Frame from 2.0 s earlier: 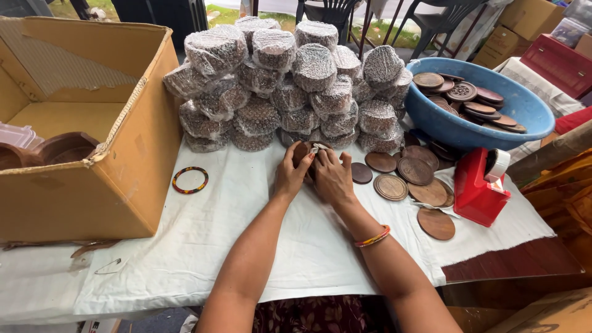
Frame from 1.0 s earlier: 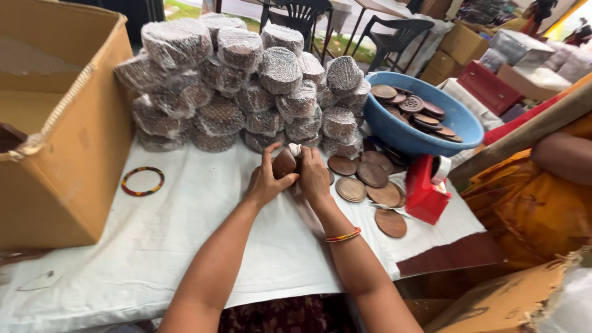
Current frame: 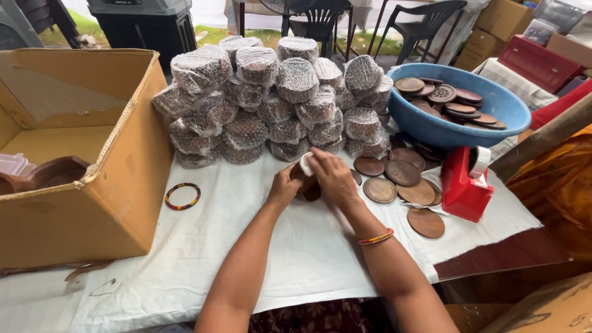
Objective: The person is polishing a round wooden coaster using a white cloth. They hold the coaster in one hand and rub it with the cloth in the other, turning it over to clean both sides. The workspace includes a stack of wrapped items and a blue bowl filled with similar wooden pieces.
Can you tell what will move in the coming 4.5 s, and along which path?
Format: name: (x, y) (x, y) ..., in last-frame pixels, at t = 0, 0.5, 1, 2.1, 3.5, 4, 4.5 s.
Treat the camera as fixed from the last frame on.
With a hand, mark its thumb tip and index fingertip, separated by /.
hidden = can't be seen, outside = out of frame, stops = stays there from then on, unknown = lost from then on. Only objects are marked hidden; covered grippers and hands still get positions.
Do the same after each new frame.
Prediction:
round wooden coaster holder: (306, 180) (308, 187) (308, 183) (311, 182) (319, 177) stops
white cloth: (307, 165) (306, 171) (310, 163) (319, 163) (323, 162) (332, 158) (330, 163)
left hand: (304, 177)/(307, 160) (306, 175)/(306, 163) (309, 177)/(305, 157) (312, 173)/(309, 159) (332, 190)/(317, 160) (327, 187)/(315, 159) (326, 186)/(318, 161)
right hand: (315, 169)/(311, 155) (317, 171)/(310, 159) (321, 166)/(311, 152) (322, 173)/(320, 154) (330, 163)/(327, 151) (335, 169)/(335, 151) (335, 170)/(333, 150)

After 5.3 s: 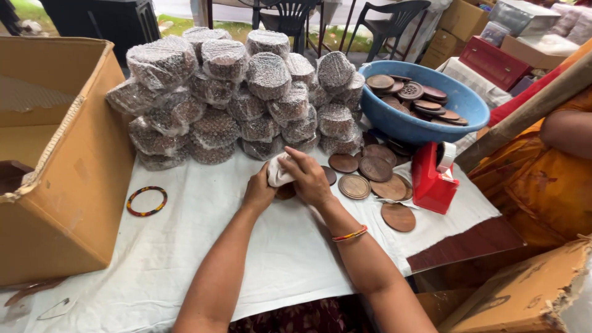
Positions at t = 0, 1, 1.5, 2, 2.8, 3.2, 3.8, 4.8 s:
round wooden coaster holder: (284, 183) (273, 170) (281, 160) (268, 165) (272, 163) (269, 165) stops
white cloth: (279, 171) (279, 166) (296, 156) (286, 153) (274, 173) (282, 163) (279, 162) (278, 164)
left hand: (279, 178)/(276, 159) (272, 165)/(270, 159) (281, 168)/(264, 156) (269, 158)/(267, 148) (270, 159)/(264, 149) (270, 161)/(265, 149) (272, 164)/(264, 151) (269, 164)/(258, 155)
right hand: (292, 171)/(280, 157) (278, 177)/(278, 168) (286, 170)/(286, 155) (275, 175)/(275, 162) (269, 180)/(262, 171) (272, 182)/(268, 171) (272, 179)/(277, 160) (273, 179)/(275, 167)

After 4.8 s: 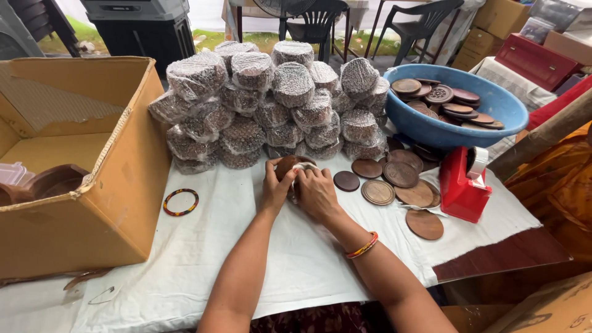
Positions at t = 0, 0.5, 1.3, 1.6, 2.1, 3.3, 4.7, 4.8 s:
white cloth: (303, 170) (298, 180) (307, 168) (297, 194) (298, 172) (300, 165) (295, 187) (299, 177)
right hand: (298, 184)/(300, 173) (300, 189)/(290, 180) (300, 184)/(299, 172) (298, 181)/(302, 172) (298, 195)/(294, 168) (295, 186)/(291, 169) (293, 193)/(291, 182) (297, 189)/(288, 172)

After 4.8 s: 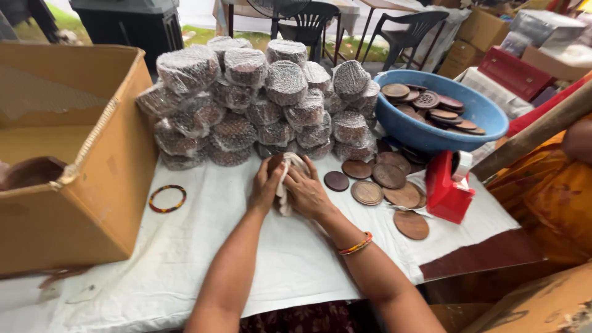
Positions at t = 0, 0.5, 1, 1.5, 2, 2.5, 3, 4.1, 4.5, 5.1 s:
white cloth: (290, 176) (286, 171) (292, 170) (289, 171) (289, 177) (290, 172) (296, 167) (304, 168) (313, 170) (295, 178)
right hand: (288, 188)/(279, 171) (292, 186)/(287, 164) (295, 182)/(291, 169) (282, 185)/(285, 159) (292, 187)/(296, 171) (286, 194)/(281, 185) (287, 184)/(285, 168) (289, 184)/(284, 170) (294, 181)/(290, 165) (297, 171)/(304, 165)

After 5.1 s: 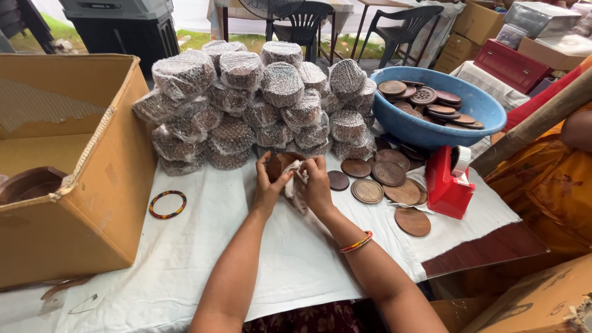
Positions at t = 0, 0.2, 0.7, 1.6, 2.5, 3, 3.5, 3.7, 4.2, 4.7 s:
round wooden coaster holder: (284, 168) (288, 171) (288, 172) (290, 172) (290, 179) (270, 161) (290, 169) (277, 171) (281, 176) (282, 184)
white cloth: (295, 180) (288, 168) (291, 170) (291, 189) (303, 195) (301, 183) (305, 169) (287, 177) (287, 169) (285, 168)
left hand: (289, 172)/(270, 153) (289, 169)/(278, 156) (293, 174)/(277, 157) (289, 173)/(277, 155) (302, 187)/(282, 157) (254, 159)/(250, 146) (274, 158)/(285, 168) (254, 156)/(281, 158) (265, 158)/(279, 162) (271, 162)/(282, 166)
right hand: (296, 173)/(303, 167) (293, 186)/(283, 169) (296, 184)/(295, 169) (295, 192)/(286, 189) (293, 185)/(293, 175) (301, 164)/(298, 166) (308, 175)/(305, 157) (288, 203)/(276, 170) (280, 180)/(293, 152) (278, 177)/(286, 150)

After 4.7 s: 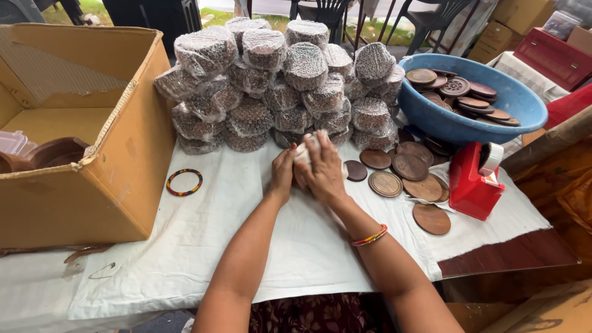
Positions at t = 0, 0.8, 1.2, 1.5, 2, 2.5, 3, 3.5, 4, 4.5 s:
round wooden coaster holder: (303, 169) (307, 173) (304, 163) (309, 168) (307, 167) (284, 163) stops
white cloth: (306, 154) (316, 167) (301, 170) (314, 160) (332, 144) (342, 168) (346, 151) (301, 166) (310, 152) (311, 159)
dark round wooden coaster: (355, 170) (355, 170) (355, 170) (355, 170) (355, 170) (350, 175) (340, 165) (320, 169) (295, 175) (297, 179)
left hand: (292, 147)/(302, 152) (306, 157)/(304, 147) (290, 144)/(299, 142) (309, 155)/(308, 143) (294, 150)/(292, 145) (308, 152)/(307, 145) (328, 165)/(329, 166) (283, 145)/(312, 144) (285, 146)/(301, 140) (281, 147)/(317, 146)
right hand: (298, 162)/(308, 135) (319, 161)/(324, 155) (298, 181)/(295, 176) (310, 170)/(313, 159) (335, 147)/(343, 143) (339, 180)/(350, 161) (353, 152)/(352, 146) (291, 180)/(297, 153) (307, 170)/(305, 158) (306, 174)/(305, 168)

